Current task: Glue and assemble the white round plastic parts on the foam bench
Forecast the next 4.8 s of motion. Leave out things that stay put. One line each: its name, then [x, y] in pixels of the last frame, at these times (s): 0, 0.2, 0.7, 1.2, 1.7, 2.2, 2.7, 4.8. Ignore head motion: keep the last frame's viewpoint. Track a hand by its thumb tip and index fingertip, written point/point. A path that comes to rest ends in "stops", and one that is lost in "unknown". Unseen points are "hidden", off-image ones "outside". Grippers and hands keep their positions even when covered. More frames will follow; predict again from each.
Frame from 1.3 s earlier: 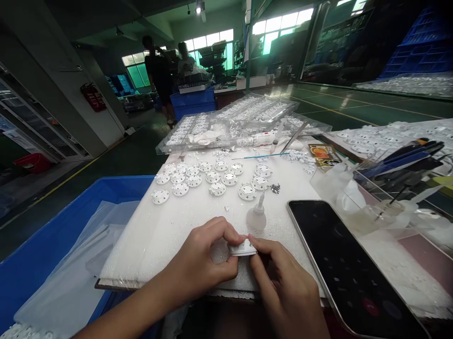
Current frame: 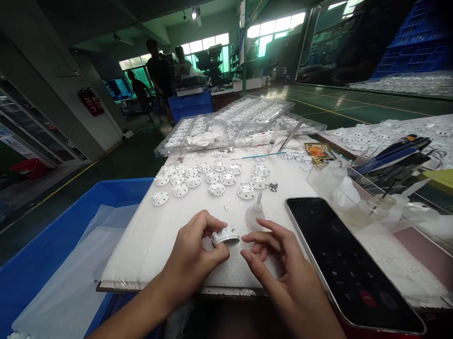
white round plastic part: [226, 237] [223, 233] [217, 228] [210, 219] [211, 222] [211, 222] [211, 223] [210, 245]
translucent glue bottle: [255, 215] [255, 215] [260, 213] [279, 233] [249, 235] [251, 236] [253, 238] [251, 231]
left hand: [217, 243]/[222, 231] [218, 238]/[219, 226] [221, 224]/[215, 217] [213, 217]/[211, 215] [214, 219]/[210, 215] [214, 219]/[210, 215] [214, 217]/[209, 215] [215, 235]/[206, 233]
right hand: [247, 251]/[256, 222] [257, 241]/[277, 218] [249, 214]/[254, 213] [266, 223]/[282, 209] [242, 227]/[254, 213] [246, 229]/[255, 220] [247, 228]/[259, 226] unknown

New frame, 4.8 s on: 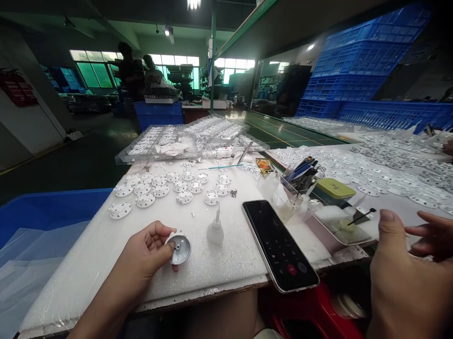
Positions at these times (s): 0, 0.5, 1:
white round plastic part: [178, 249] [178, 247] [173, 237]
thin black applicator stick: [361, 218] [285, 228] [187, 242]

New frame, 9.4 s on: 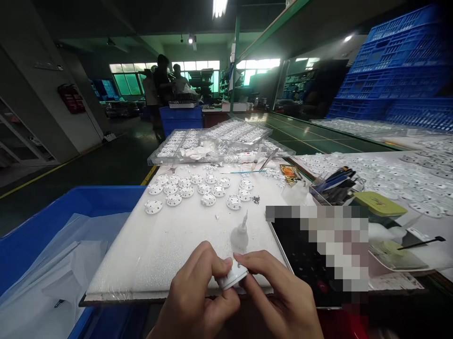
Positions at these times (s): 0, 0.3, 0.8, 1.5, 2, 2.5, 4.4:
white round plastic part: [233, 274] [225, 270] [213, 260] [221, 260] [226, 264] [229, 272] [147, 229]
left hand: [215, 279]/[221, 286] [210, 274]/[218, 274] [211, 260]/[209, 254] [218, 267]/[221, 254] [217, 263]/[224, 256] [232, 291]/[228, 247] [194, 277]/[211, 226]
right hand: [244, 274]/[235, 263] [240, 269]/[231, 260] [225, 267]/[217, 255] [232, 264]/[223, 254] [233, 268]/[228, 258] [240, 263]/[228, 262] [203, 258]/[188, 251]

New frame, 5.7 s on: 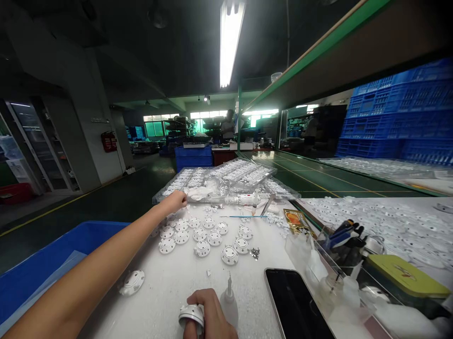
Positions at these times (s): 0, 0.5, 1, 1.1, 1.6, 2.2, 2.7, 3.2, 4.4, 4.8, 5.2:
white round plastic part: hidden [189, 318] [188, 310] [187, 310] [192, 308] [193, 311] [193, 308] [183, 294] [183, 296] [181, 288] [186, 297]
translucent glue bottle: [229, 305] [229, 305] [229, 305] [229, 305] [229, 305] [229, 305] [229, 305] [229, 305] [239, 303] [234, 286] [213, 277]
tiny white plastic insert: hidden [182, 265] [180, 297] [179, 298] [185, 297] [191, 295] [197, 294] hidden hidden hidden hidden
left hand: [193, 202]/[192, 201] [182, 268]/[191, 259] [180, 304]/[188, 292] [180, 308]/[187, 297] [185, 297]/[194, 298] [191, 311]/[188, 307] [184, 314]/[189, 306] [183, 289]/[181, 285] [183, 290]/[181, 287] [181, 283]/[179, 281] [182, 293]/[183, 285]

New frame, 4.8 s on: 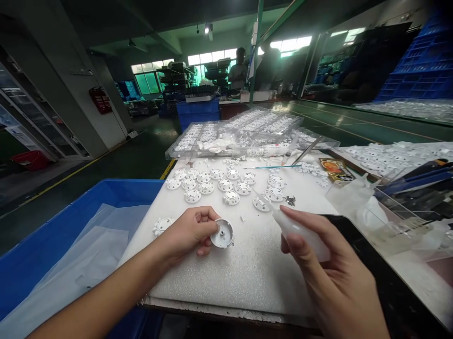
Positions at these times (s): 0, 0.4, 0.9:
white round plastic part: [222, 234] [230, 241] [227, 233]
translucent glue bottle: [301, 234] [266, 223] [253, 241]
left hand: [222, 229]/[219, 227] [223, 237]/[223, 230] [219, 237]/[226, 235]
right hand: [285, 232]/[287, 215] [256, 230]/[260, 210] [238, 239]/[235, 234]

